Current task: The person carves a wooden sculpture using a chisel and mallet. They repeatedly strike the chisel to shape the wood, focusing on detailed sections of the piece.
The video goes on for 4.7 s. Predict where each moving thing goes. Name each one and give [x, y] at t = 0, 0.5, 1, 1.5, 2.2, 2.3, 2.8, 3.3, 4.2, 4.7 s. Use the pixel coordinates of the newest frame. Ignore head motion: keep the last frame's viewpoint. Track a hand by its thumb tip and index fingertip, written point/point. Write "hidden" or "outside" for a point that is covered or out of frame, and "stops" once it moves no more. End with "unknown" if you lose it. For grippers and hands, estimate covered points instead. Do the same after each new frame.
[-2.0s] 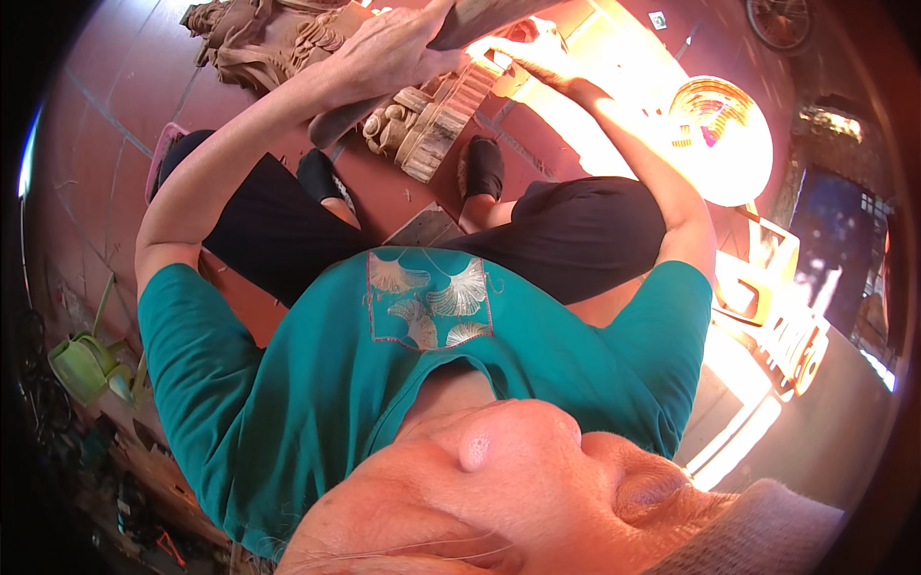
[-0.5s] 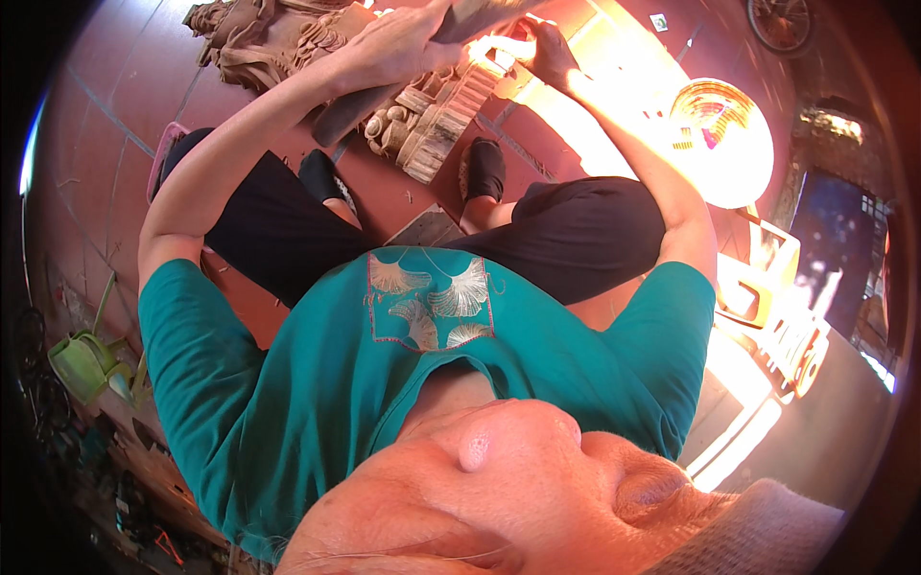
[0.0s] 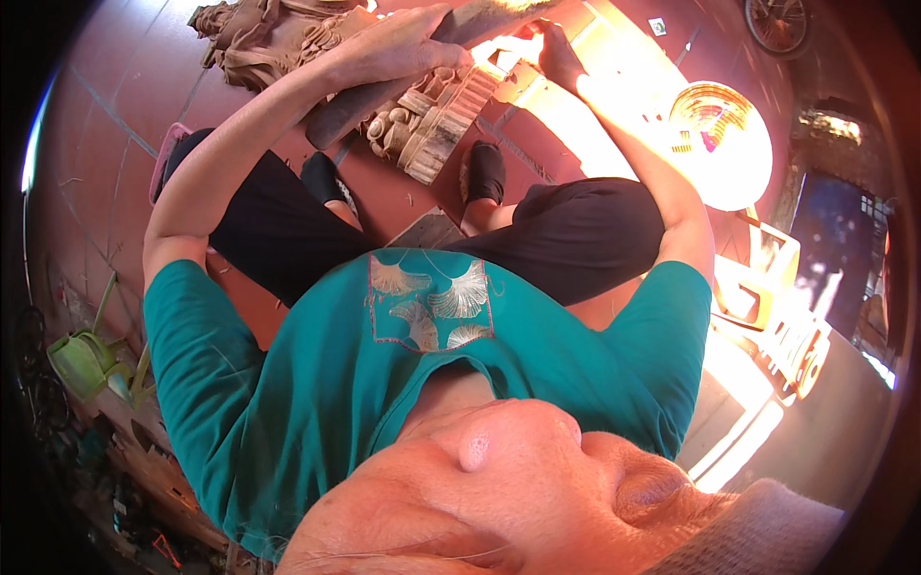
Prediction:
long wooden mallet: [422, 52] [343, 85] [309, 89] [303, 91] [315, 89] [315, 89] [319, 89] [363, 80] [406, 63] [401, 71]
carving chisel: [515, 40] [510, 22] [501, 15] [490, 12] [507, 0] [494, 4] [483, 18] [484, 25] [494, 30] [501, 28]
left hand: [466, 57]/[456, 15] [389, 47]/[378, 64] [341, 61]/[340, 71] [336, 57]/[337, 65] [348, 60]/[347, 64] [347, 64]/[345, 66] [353, 67]/[349, 71] [400, 79]/[378, 51] [441, 71]/[410, 42] [437, 76]/[410, 53]
right hand: [507, 41]/[504, 25] [496, 27]/[495, 18] [391, 148]/[387, 131] [391, 149]/[385, 133] [404, 130]/[397, 115] [400, 135]/[393, 120] [389, 154]/[379, 139] [479, 46]/[470, 33] [480, 39]/[481, 28] [490, 31]/[492, 22]

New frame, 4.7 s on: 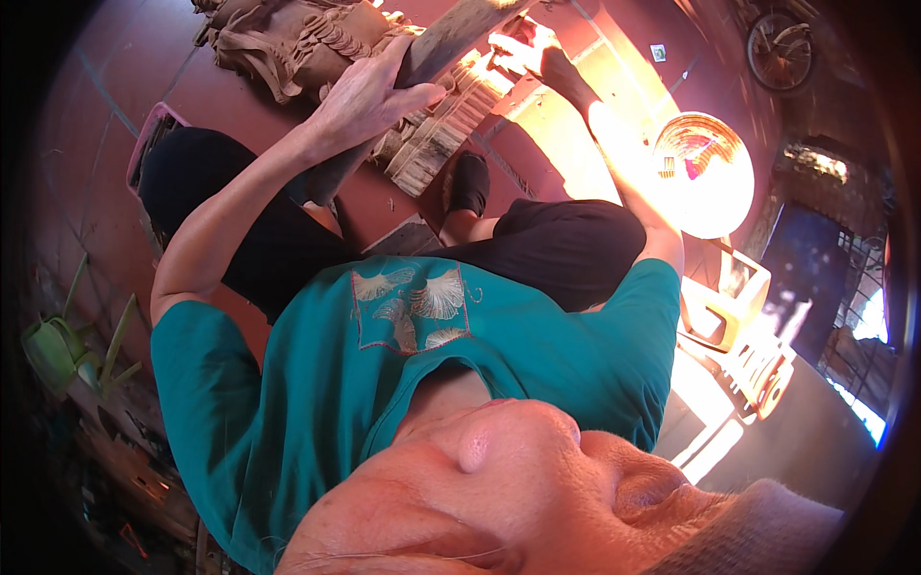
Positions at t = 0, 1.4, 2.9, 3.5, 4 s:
carving chisel: [502, 40] [495, 37] [507, 34] [515, 19] [505, 34]
left hand: [438, 90]/[410, 60] [442, 86]/[415, 48] [445, 82]/[415, 55] [437, 79]/[406, 59] [459, 66]/[429, 39]
right hand: [492, 43]/[494, 33] [479, 29]/[483, 27] [490, 29]/[490, 23] [501, 33]/[501, 22] [490, 26]/[492, 21]

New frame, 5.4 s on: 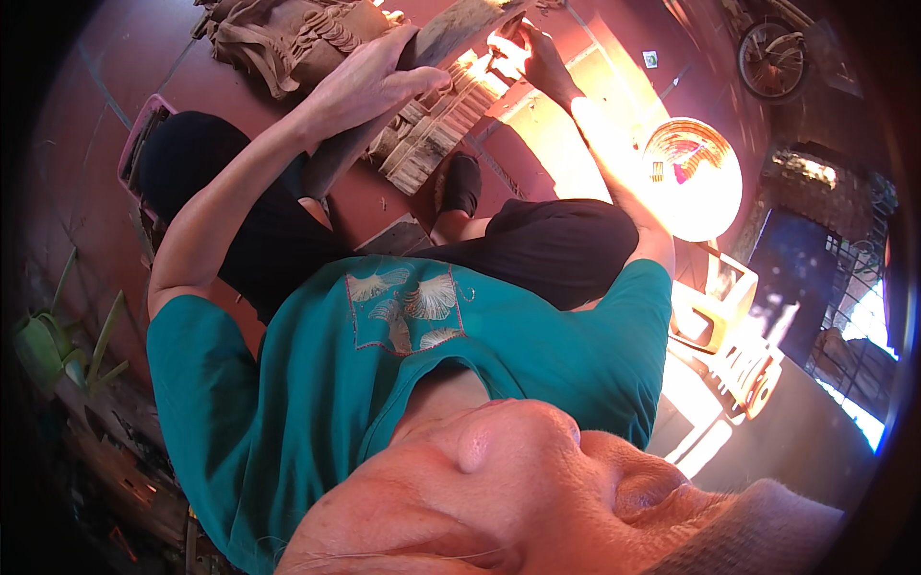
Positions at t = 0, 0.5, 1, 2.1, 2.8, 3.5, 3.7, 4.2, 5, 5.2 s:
left hand: [444, 74]/[416, 55] [446, 73]/[428, 34] [452, 78]/[429, 36] [440, 87]/[421, 45] [454, 81]/[430, 33] [448, 83]/[424, 41] [444, 79]/[412, 56] [453, 83]/[428, 39] stops

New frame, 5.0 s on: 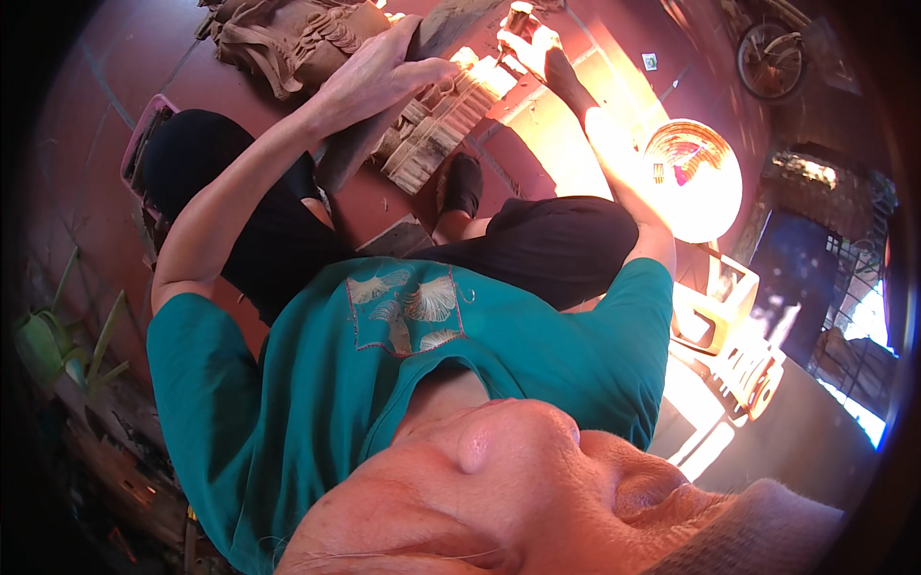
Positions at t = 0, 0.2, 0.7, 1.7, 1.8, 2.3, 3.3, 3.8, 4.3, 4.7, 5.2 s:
long wooden mallet: [403, 75] [418, 70] [416, 72] [352, 117] [357, 117] [362, 116] [410, 121] [401, 113] [416, 110] [414, 112] [396, 115]
carving chisel: [511, 32] [508, 36] [513, 32] [509, 58] [498, 60] [500, 55] [491, 61] [495, 52] stops
left hand: [455, 68]/[429, 42] [463, 71]/[434, 43] [461, 76]/[432, 62] [378, 132]/[371, 111] [383, 135]/[371, 114] [387, 132]/[371, 101] [433, 136]/[414, 84] [428, 131]/[401, 79] [441, 128]/[423, 76] [441, 129]/[419, 76] [421, 130]/[406, 85]
right hand: [498, 35]/[500, 25] [493, 36]/[498, 28] [505, 35]/[505, 29] [500, 65]/[502, 46] [495, 71]/[496, 49] [494, 67]/[496, 47] [476, 70]/[483, 52] [488, 61]/[489, 46] [476, 60]/[485, 44] stops

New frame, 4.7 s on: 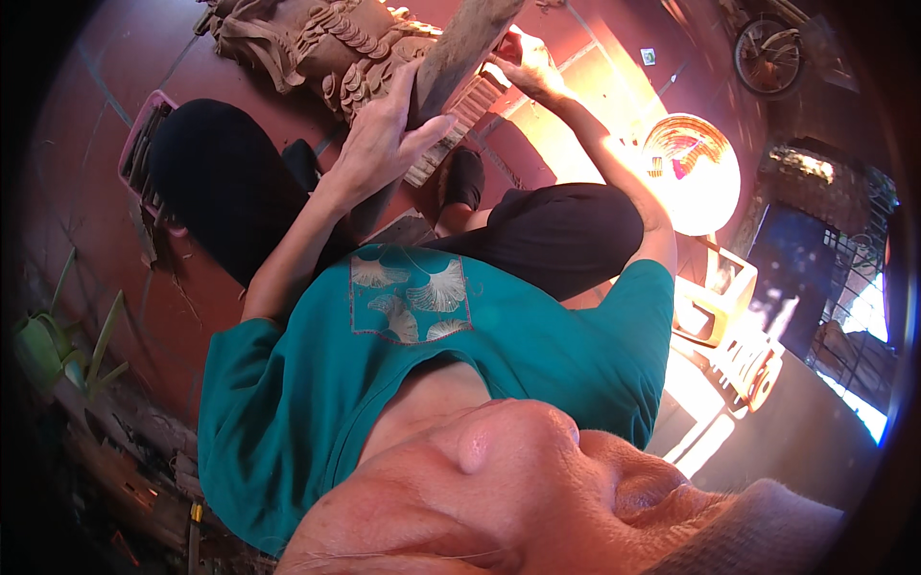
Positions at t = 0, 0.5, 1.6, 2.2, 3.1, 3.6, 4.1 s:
long wooden mallet: [422, 103] [403, 107] [400, 107] [395, 113] [391, 111] [393, 118] [403, 121]
carving chisel: [498, 49] [497, 44] [496, 40] [470, 58] [483, 47] [462, 57] [467, 64]
left hand: [450, 121]/[427, 68] [429, 122]/[412, 77] [421, 127]/[402, 86] [422, 128]/[397, 78] [415, 128]/[392, 91] [418, 132]/[392, 85] [423, 136]/[397, 95]
right hand: [478, 55]/[489, 37] [482, 59]/[489, 40] [479, 54]/[489, 33] [461, 71]/[468, 48] [468, 64]/[476, 33] [457, 78]/[451, 45] [458, 79]/[459, 52]

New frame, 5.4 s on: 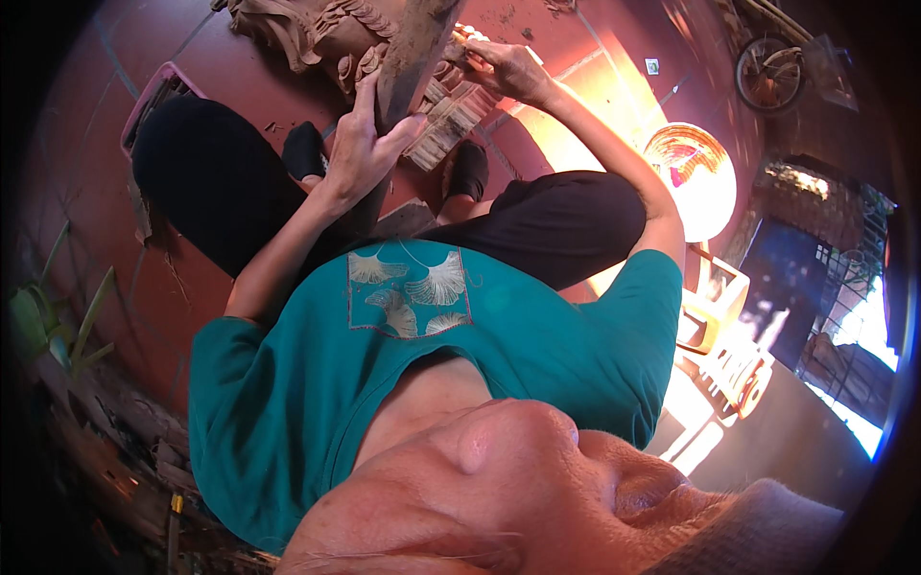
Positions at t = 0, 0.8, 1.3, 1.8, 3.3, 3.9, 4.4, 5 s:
long wooden mallet: [393, 103] [409, 105] [405, 108] [411, 112] [411, 105] [409, 106] [423, 101] [436, 93]
carving chisel: [463, 42] [493, 46] [476, 53] [483, 61] [490, 55] [514, 38] [515, 45] [517, 48]
left hand: [422, 118]/[400, 80] [431, 123]/[407, 80] [433, 125]/[404, 72] [430, 133]/[407, 83] [444, 125]/[417, 78] [437, 121]/[422, 103] [447, 123]/[429, 89] [467, 115]/[445, 90]
right hand: [462, 78]/[456, 46] [481, 64]/[487, 39] [470, 75]/[477, 53] [471, 74]/[475, 52] [481, 63]/[485, 47] [497, 48]/[511, 21] [493, 57]/[502, 31] [492, 56]/[506, 41]

